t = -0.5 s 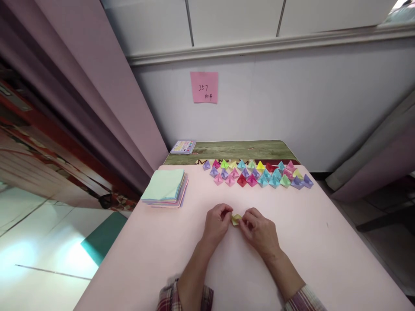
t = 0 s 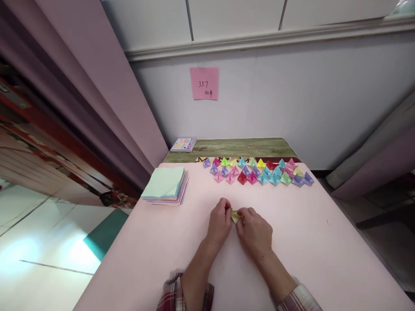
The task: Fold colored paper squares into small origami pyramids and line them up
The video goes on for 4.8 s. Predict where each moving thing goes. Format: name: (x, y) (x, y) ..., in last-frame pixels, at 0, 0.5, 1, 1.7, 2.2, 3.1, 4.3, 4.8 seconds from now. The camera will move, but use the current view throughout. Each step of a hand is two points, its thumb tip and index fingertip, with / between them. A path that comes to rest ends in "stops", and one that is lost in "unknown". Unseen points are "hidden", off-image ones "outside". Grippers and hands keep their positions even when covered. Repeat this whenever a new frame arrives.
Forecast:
pale yellow origami pyramid: (235, 217) (236, 218) (238, 215) hidden hidden (224, 198) (203, 172) (203, 172)
left hand: (229, 210)/(232, 211) (229, 215)/(235, 217) (234, 216)/(238, 216) (236, 214)/(239, 217) (239, 212)/(242, 217) (217, 197)/(220, 198) (169, 186)/(164, 182) (183, 203)/(172, 189)
right hand: (244, 218)/(240, 217) (242, 217)/(240, 217) (245, 215)/(243, 217) (246, 216)/(243, 217) (245, 215)/(243, 216) (277, 228)/(274, 224) unknown

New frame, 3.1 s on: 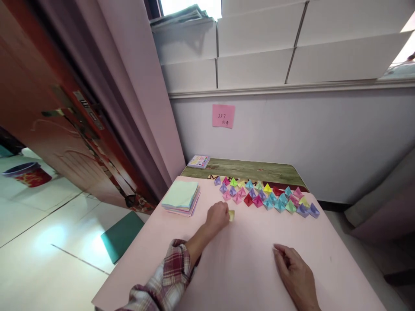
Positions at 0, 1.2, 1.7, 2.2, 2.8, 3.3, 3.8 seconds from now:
pale yellow origami pyramid: (231, 215) (216, 188) stops
left hand: (225, 213)/(228, 214) (187, 197)/(183, 193) (196, 214)/(189, 200) (191, 208)/(188, 200) (191, 202)/(187, 199) (187, 197)/(185, 200) (186, 196)/(185, 199)

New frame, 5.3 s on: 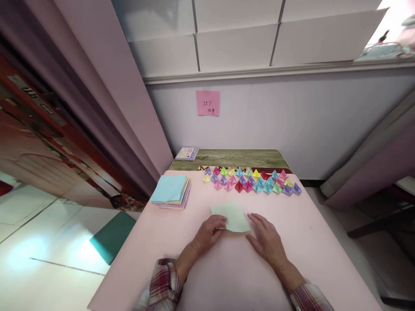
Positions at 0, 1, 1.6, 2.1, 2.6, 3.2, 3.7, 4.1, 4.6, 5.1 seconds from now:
pale green paper square: (230, 218) (232, 228) (229, 216) (229, 216) (234, 206) (222, 203) (238, 208) (237, 207) (232, 207) (235, 213)
left hand: (221, 231)/(226, 230) (226, 241)/(229, 227) (217, 222)/(216, 211) (227, 229)/(234, 224) (225, 217)/(229, 222) (222, 203)/(221, 198) (235, 214)/(237, 215) (236, 215)/(235, 219) (233, 212)/(235, 217) (239, 219)/(233, 209)
right hand: (252, 234)/(250, 216) (251, 234)/(239, 226) (243, 220)/(246, 216) (239, 218)/(242, 210) (237, 209)/(240, 209) (249, 219)/(255, 197) (245, 217)/(245, 224) (247, 219)/(246, 223) (249, 218)/(248, 218) (247, 219)/(250, 207)

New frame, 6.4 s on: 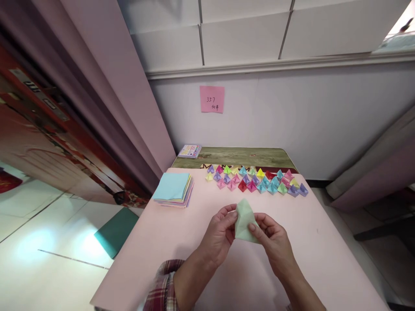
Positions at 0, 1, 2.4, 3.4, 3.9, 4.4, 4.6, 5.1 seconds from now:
pale green paper square: (245, 221) (240, 228) (242, 230) (248, 230) (252, 234) (249, 239) (246, 233) (246, 235)
left hand: (239, 212)/(239, 208) (238, 222)/(241, 222) (237, 219)/(232, 211) (240, 227)/(242, 214) (247, 236)/(250, 213) (246, 231)/(245, 236) (245, 232)/(244, 230) (241, 233)/(242, 229)
right hand: (250, 224)/(247, 220) (259, 220)/(251, 224) (244, 231)/(242, 226) (248, 227)/(245, 224) (251, 225)/(246, 222) (251, 229)/(244, 226) (258, 220)/(249, 218) (253, 225)/(247, 231)

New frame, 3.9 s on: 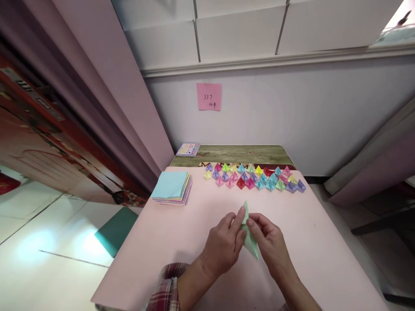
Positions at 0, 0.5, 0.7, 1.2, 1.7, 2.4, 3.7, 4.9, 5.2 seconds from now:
pale green paper square: (248, 230) (245, 235) (243, 229) (242, 231) (240, 232) (240, 233) (232, 217) (232, 229) (235, 229)
left hand: (243, 233)/(246, 210) (242, 227)/(242, 232) (241, 228)/(240, 226) (237, 229)/(239, 226) (239, 227)/(240, 227) (237, 227)/(238, 228) (239, 217)/(241, 213) (228, 228)/(234, 220) (228, 231)/(235, 221)
right hand: (247, 222)/(242, 219) (247, 226)/(241, 222) (255, 216)/(246, 215) (249, 222)/(243, 227) (244, 230)/(244, 232) (243, 232)/(244, 233) (241, 224)/(237, 213) (239, 231)/(236, 229) (241, 234)/(237, 230)

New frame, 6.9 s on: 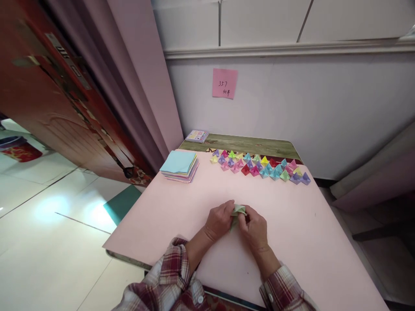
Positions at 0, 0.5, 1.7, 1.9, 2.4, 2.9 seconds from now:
pale green paper square: (238, 213) (238, 209) (237, 215) (232, 213) (229, 207) (234, 210)
left hand: (233, 213)/(236, 205) (233, 214)/(236, 199) (233, 215)/(238, 209) (230, 209)/(233, 209) (228, 200)/(225, 198) (239, 206)/(235, 204)
right hand: (241, 213)/(238, 211) (239, 210)/(240, 216) (244, 214)/(239, 208) (247, 210)/(248, 202) (254, 205)/(245, 204) (244, 208)/(242, 208)

